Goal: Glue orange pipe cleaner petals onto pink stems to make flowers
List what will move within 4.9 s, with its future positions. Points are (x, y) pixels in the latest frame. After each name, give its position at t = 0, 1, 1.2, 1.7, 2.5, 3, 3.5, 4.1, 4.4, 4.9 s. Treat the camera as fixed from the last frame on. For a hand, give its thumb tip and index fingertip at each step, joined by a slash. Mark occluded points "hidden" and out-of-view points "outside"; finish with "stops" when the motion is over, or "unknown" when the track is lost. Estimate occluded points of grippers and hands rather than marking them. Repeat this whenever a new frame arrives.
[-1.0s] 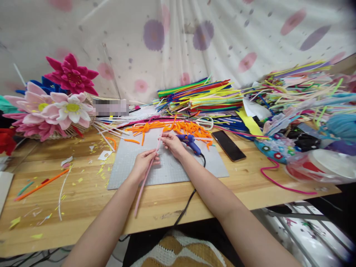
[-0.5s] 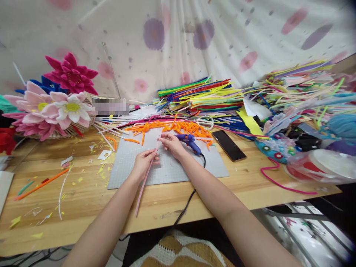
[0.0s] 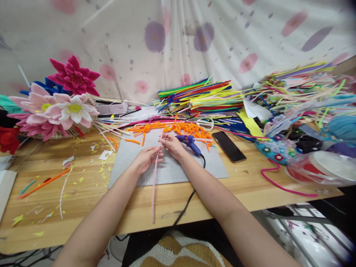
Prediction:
long pink pipe cleaner stem: (155, 171) (139, 168) (138, 168) (150, 150) (138, 149) (145, 150) (148, 149) (150, 148) stops
left hand: (159, 148)/(162, 148) (151, 151)/(153, 150) (150, 151)/(152, 150) (149, 151)/(151, 151) (141, 150)/(143, 148) (144, 149)/(144, 150) (146, 150)/(144, 150) (147, 150)/(146, 150) (147, 149)/(145, 151) (150, 149)/(148, 152)
right hand: (160, 140)/(162, 137) (161, 139)/(160, 140) (161, 139)/(160, 140) (161, 139)/(161, 141) (158, 146)/(157, 146) (156, 149)/(154, 141) (156, 150)/(154, 148) (157, 145)/(156, 144) (154, 144)/(154, 144) (153, 144)/(156, 141)

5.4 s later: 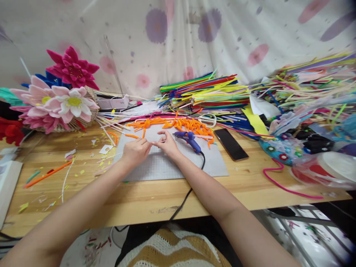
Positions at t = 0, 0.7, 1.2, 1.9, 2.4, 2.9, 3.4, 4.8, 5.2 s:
long pink pipe cleaner stem: (152, 143) (147, 142) (149, 142) (135, 163) (142, 149) (140, 139) (153, 137) (144, 142) (146, 143)
left hand: (151, 145)/(148, 148) (145, 143)/(144, 145) (148, 144)/(146, 146) (151, 145)/(154, 149) (141, 150)/(143, 153) (144, 141)/(144, 143) (154, 141)/(154, 141) (138, 136)/(136, 137) (134, 135)/(134, 136)
right hand: (152, 142)/(158, 135) (158, 137)/(157, 133) (159, 136)/(160, 133) (159, 135)/(161, 129) (165, 126)/(168, 122) (166, 148)/(171, 153) (160, 142)/(160, 141) (148, 143)/(147, 148) (151, 144)/(151, 148)

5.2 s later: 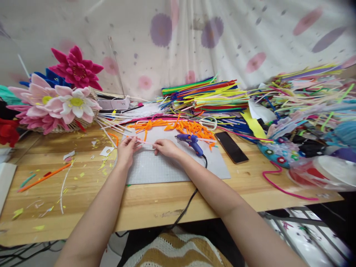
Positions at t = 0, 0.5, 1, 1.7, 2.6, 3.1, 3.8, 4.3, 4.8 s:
long pink pipe cleaner stem: (149, 145) (161, 144) (163, 147) (160, 151) (164, 141) (168, 145) (168, 149) (165, 147) (165, 147)
blue hot glue gun: (192, 141) (192, 141) (192, 141) (194, 132) (189, 130) (183, 131) (174, 141) (168, 146) (166, 146)
left hand: (138, 137)/(137, 138) (132, 136)/(129, 136) (130, 134)/(128, 133) (135, 136)/(132, 136) (144, 140)/(140, 138) (147, 147)/(147, 145) (150, 141)/(147, 142) stops
right hand: (154, 146)/(153, 150) (168, 147)/(167, 147) (189, 157)/(187, 158) (187, 138)/(188, 139) (181, 138)/(182, 136) (176, 138)/(176, 137) (170, 147)/(172, 145) (166, 150)/(169, 148) (164, 150)/(168, 150)

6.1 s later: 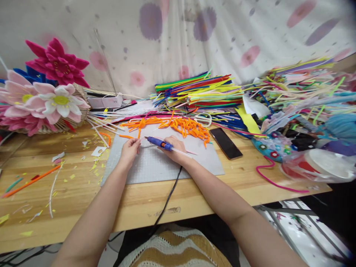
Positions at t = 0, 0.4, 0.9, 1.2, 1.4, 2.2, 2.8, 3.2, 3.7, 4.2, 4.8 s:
long pink pipe cleaner stem: (160, 145) (161, 145) (161, 142) (161, 140) (162, 139) (161, 137) (160, 134) (160, 132) stops
blue hot glue gun: (161, 144) (162, 143) (164, 142) (165, 141) (165, 141) (168, 139) (171, 138) (173, 137) (174, 135) stops
right hand: (159, 148)/(164, 147) (160, 147)/(165, 147) (162, 146)/(166, 145) (163, 145)/(168, 145) (163, 146)/(167, 144) (166, 142)/(171, 143) (168, 140)/(173, 142) (169, 140)/(173, 141) (171, 139)/(174, 138) stops

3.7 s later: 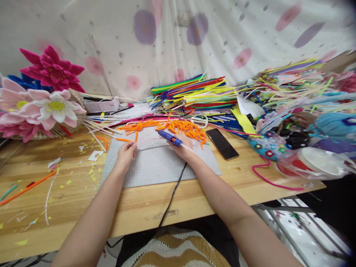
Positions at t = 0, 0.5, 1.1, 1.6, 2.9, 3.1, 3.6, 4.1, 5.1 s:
long pink pipe cleaner stem: (157, 133) (157, 132) (157, 132) (157, 131) (145, 109) (147, 120) (155, 122) (155, 125) (154, 128)
left hand: (139, 144)/(137, 145) (139, 144)/(137, 145) (139, 143)/(137, 145) (139, 143)/(137, 145) (128, 140)/(127, 140) (131, 141)/(129, 141) (134, 143)/(132, 143) (138, 146)/(134, 142) (139, 146)/(136, 144)
right hand: (168, 142)/(171, 141) (170, 140)/(173, 140) (170, 140)/(173, 140) (171, 139)/(174, 138) (160, 149)/(163, 146) (147, 121)/(149, 124) (154, 117)/(155, 120) (153, 121)/(156, 125) (149, 125)/(152, 129)

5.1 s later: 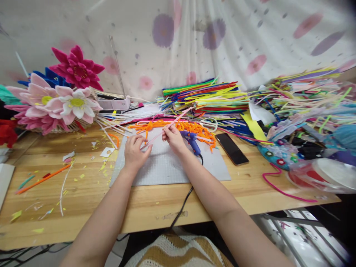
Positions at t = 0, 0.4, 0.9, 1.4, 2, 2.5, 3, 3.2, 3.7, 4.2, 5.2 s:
left hand: (150, 145)/(148, 143) (148, 144)/(147, 144) (150, 143)/(148, 144) (151, 142)/(143, 137) (157, 142)/(148, 136) (157, 142)/(143, 128) (140, 134)/(140, 132) (147, 144)/(144, 136) (148, 146)/(144, 134) (149, 148)/(144, 131) (153, 142)/(153, 143)
right hand: (163, 125)/(164, 129) (161, 127)/(163, 131) (157, 130)/(159, 133) (157, 131)/(158, 134) (158, 131)/(159, 135) (159, 131)/(160, 134) (162, 131)/(165, 134) (162, 130)/(166, 133) (163, 129)/(166, 132) (163, 129)/(165, 133) (158, 133)/(160, 136)

